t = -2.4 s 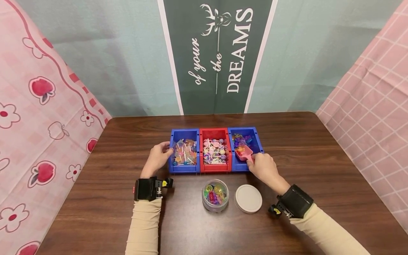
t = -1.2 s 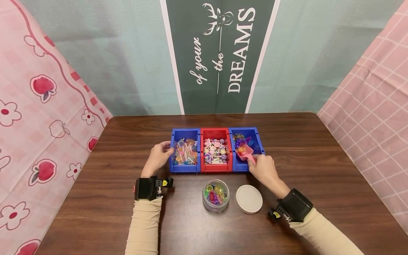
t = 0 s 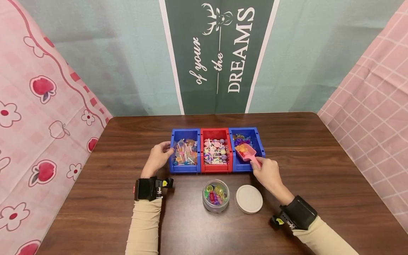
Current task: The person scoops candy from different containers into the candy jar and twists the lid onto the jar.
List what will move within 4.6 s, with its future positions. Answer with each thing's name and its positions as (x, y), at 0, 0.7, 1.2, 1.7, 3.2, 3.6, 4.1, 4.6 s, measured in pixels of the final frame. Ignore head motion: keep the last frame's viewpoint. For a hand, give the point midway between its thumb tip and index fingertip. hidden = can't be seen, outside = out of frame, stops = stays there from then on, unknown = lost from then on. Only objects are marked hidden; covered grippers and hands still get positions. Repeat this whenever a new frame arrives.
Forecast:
pink plastic scoop: (248, 153) (250, 154) (252, 154) (253, 156) (241, 184) stops
right hand: (258, 162) (263, 164) (266, 164) (269, 167) (258, 190) stops

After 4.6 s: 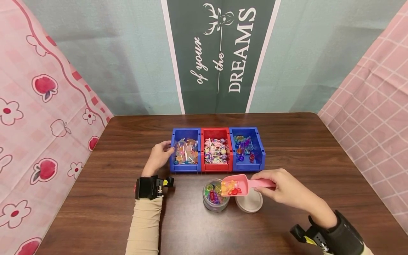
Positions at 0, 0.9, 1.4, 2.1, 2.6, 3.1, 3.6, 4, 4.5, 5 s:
pink plastic scoop: (241, 185) (241, 183) (242, 183) (242, 184) (242, 184) (247, 176) (254, 166) (256, 160) (252, 158) (249, 158)
right hand: (257, 189) (257, 186) (258, 187) (261, 189) (260, 188) (264, 182) (269, 171) (270, 162) (266, 159) (263, 157)

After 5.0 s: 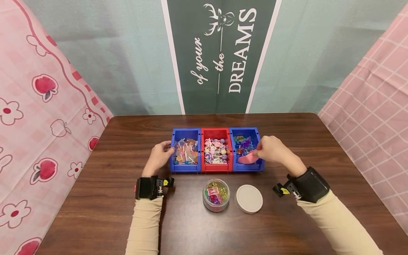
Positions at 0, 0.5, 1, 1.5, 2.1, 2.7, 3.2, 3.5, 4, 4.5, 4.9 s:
right hand: (264, 157) (258, 156) (258, 159) (258, 163) (254, 164) (254, 162) (257, 161) (258, 162) (261, 164) stops

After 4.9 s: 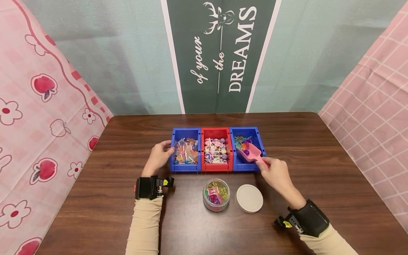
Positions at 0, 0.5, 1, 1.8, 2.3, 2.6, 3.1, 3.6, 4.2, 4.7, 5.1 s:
pink plastic scoop: (252, 154) (254, 154) (256, 156) (249, 165) (244, 176) (242, 182) (241, 187) stops
right hand: (264, 162) (268, 162) (270, 164) (264, 174) (260, 184) (259, 189) (256, 192) (256, 193) (256, 191) stops

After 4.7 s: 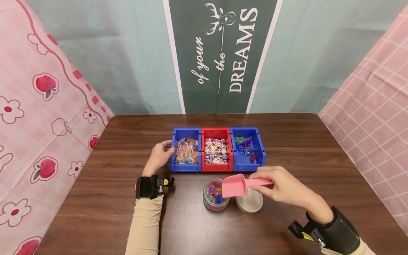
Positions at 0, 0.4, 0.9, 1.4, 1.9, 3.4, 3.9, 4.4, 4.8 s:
pink plastic scoop: (239, 185) (240, 185) (240, 185) (241, 185) (241, 185) (255, 160) (254, 156) stops
right hand: (255, 189) (255, 189) (256, 189) (258, 190) (258, 189) (270, 162) (270, 158) (268, 153) (264, 153)

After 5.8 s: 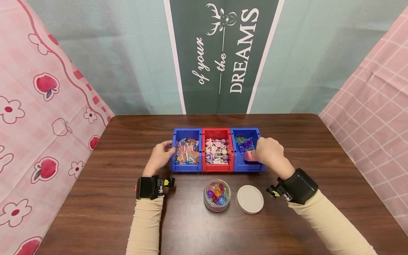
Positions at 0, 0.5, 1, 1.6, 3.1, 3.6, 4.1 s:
right hand: (262, 154) (266, 159) (263, 162) (260, 164) (259, 166) (261, 165) (260, 162)

